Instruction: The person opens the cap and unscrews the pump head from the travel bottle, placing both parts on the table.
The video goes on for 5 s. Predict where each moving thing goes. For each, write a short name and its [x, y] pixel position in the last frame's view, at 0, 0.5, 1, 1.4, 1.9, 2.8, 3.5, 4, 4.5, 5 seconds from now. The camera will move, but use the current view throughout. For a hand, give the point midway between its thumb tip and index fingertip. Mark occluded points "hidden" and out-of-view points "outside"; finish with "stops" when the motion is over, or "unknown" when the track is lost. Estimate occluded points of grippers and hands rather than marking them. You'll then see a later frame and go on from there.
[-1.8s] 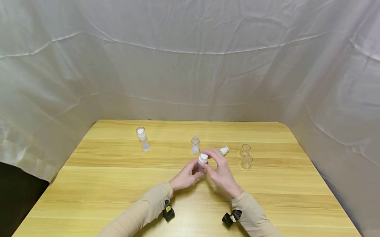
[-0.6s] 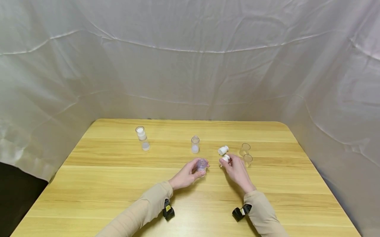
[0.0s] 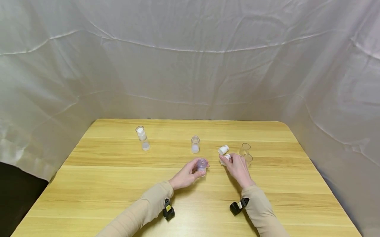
clear travel bottle body: [202, 166] [200, 164] [198, 161] [195, 155] stops
clear travel bottle body: [144, 144] [144, 144] [144, 144] [144, 144] [144, 144] [144, 144] [144, 144] [144, 144] [146, 144] [165, 156]
white pump head: [141, 133] [141, 133] [141, 133] [141, 133] [141, 133] [141, 133] [141, 133] [141, 133] [143, 134] [163, 147]
clear plastic cap: [140, 130] [140, 130] [140, 130] [140, 130] [140, 130] [140, 130] [140, 130] [140, 130] [142, 132] [163, 144]
right hand: [225, 160] [226, 159] [226, 160] [226, 167] [225, 171] [225, 172] [224, 173] [222, 173] [222, 172] [218, 170]

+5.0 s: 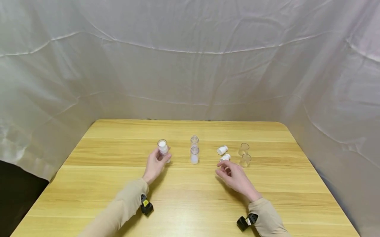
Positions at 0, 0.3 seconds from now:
clear travel bottle body: [164, 155] [183, 165]
white pump head: [163, 147] [182, 157]
clear plastic cap: [162, 144] [182, 154]
left hand: [171, 151] [190, 161]
right hand: [217, 169] [207, 163]

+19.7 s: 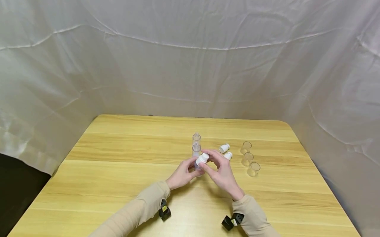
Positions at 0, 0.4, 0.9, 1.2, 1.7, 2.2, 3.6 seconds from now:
right hand: [202, 158] [202, 158] [201, 159] [200, 159] [200, 159] [201, 158] [209, 154]

